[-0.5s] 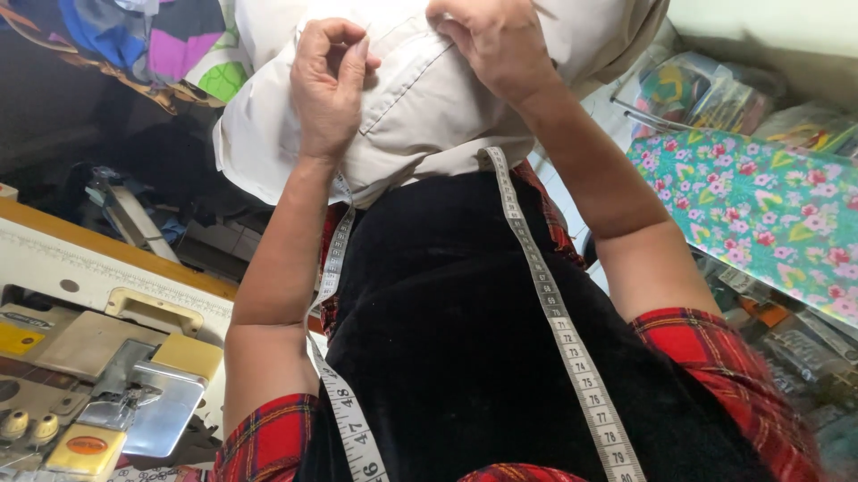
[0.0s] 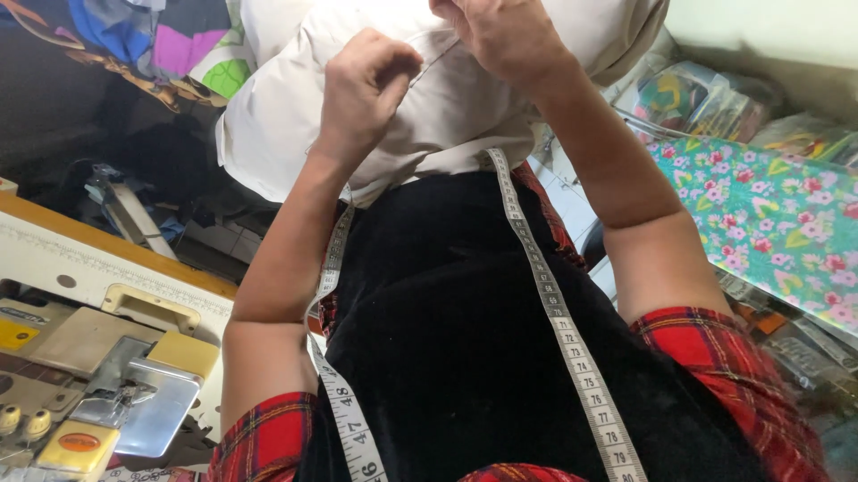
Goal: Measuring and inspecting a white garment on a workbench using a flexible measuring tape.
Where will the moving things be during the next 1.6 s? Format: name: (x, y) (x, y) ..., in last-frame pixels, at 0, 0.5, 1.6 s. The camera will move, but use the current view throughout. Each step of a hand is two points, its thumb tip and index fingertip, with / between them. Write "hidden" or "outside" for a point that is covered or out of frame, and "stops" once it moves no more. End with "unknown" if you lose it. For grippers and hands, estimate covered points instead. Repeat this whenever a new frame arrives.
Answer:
left hand: (406, 69)/(421, 64) (417, 68)/(407, 43) (430, 49)/(424, 51)

